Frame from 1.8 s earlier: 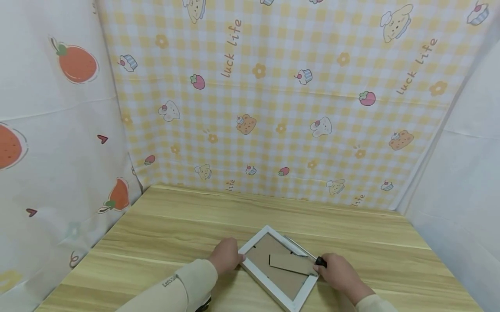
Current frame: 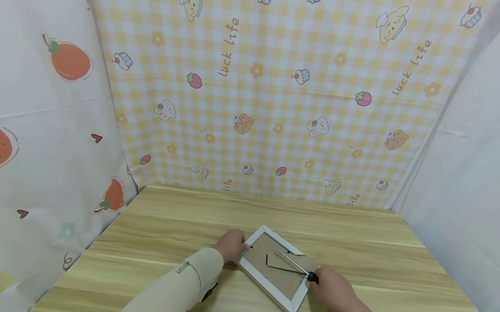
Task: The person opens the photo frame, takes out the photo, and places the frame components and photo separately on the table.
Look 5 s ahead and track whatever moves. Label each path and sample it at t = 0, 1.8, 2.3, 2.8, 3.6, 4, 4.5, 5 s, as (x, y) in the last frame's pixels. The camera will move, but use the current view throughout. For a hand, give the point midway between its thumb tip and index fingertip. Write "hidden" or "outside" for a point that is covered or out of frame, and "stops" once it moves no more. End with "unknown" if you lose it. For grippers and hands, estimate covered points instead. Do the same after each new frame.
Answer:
black-handled screwdriver: (303, 271) (302, 257) (302, 259) (301, 265) (300, 261) (301, 259) stops
left hand: (243, 250) (237, 259) (237, 256) (241, 252) (240, 255) (239, 258) stops
right hand: (310, 289) (309, 274) (309, 276) (308, 282) (306, 278) (306, 276) stops

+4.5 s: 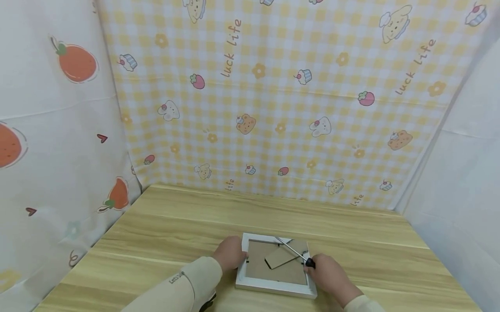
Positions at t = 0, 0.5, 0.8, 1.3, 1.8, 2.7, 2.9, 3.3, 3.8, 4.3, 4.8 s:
black-handled screwdriver: (302, 257) (301, 256) (299, 257) (302, 257) (299, 258) (282, 267) (280, 266) (277, 265) (277, 264) (276, 263) (275, 260)
left hand: (241, 260) (242, 260) (241, 259) (238, 261) (236, 267) stops
right hand: (307, 273) (307, 273) (305, 274) (307, 275) (306, 274) (292, 280) (291, 278) (289, 275) (288, 275) (286, 273) (287, 267)

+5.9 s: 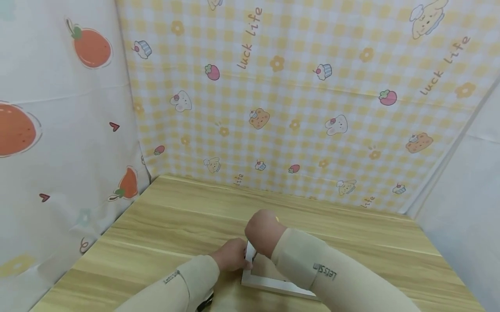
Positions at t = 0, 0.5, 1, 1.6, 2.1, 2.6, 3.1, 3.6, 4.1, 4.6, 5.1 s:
white photo frame: (273, 276) (267, 279) (280, 263) stops
black-handled screwdriver: hidden hidden hidden (300, 253) (308, 260) (309, 262) (308, 263) (308, 263) (308, 261) (307, 258) (307, 257)
left hand: (245, 267) (249, 262) (243, 267) (243, 266) (242, 269) (245, 269) (245, 269) (246, 268) (247, 274) (248, 280) (248, 281)

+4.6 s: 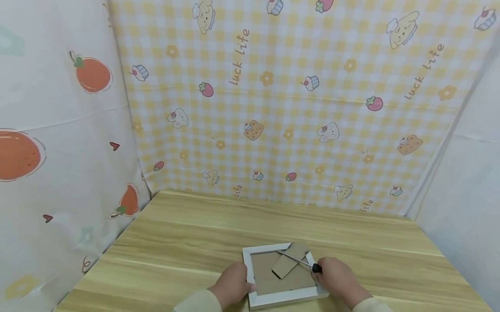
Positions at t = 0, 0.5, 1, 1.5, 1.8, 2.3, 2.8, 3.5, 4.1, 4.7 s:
black-handled screwdriver: (306, 264) (306, 263) (312, 262) (320, 271) (320, 274) (315, 271) (314, 268) (316, 266) (315, 262) (313, 259)
left hand: (248, 289) (249, 291) (240, 276) (237, 258) (241, 258) (243, 258) (243, 257) (245, 259) (244, 263) (243, 267)
right hand: (315, 279) (315, 277) (319, 277) (327, 290) (328, 293) (322, 290) (321, 288) (322, 284) (322, 278) (321, 274)

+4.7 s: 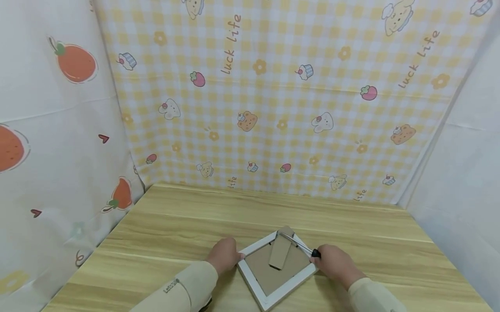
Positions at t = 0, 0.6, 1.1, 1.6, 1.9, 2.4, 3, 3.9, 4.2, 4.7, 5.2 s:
black-handled screwdriver: (306, 249) (307, 247) (311, 247) (307, 257) (305, 257) (305, 255) (306, 251) (305, 246) (305, 245) (304, 254) (299, 260)
left hand: (237, 258) (238, 259) (241, 249) (249, 250) (250, 249) (251, 251) (250, 255) (251, 259) stops
right hand: (314, 264) (314, 261) (317, 264) (313, 273) (311, 272) (311, 270) (312, 268) (312, 262) (312, 260) (309, 271) (305, 277)

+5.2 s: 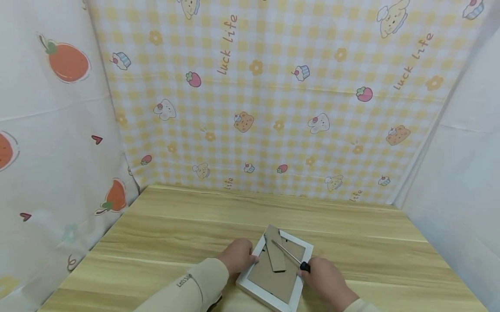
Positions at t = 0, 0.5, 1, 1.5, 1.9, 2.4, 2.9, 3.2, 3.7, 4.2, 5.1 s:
black-handled screwdriver: (296, 261) (296, 258) (296, 256) (296, 254) (295, 252) (294, 250) (294, 250) (294, 250) (294, 250) (297, 250) (296, 258)
right hand: (302, 278) (301, 277) (302, 273) (302, 269) (299, 268) (298, 265) (298, 265) (298, 265) (298, 265) (301, 265) (304, 274)

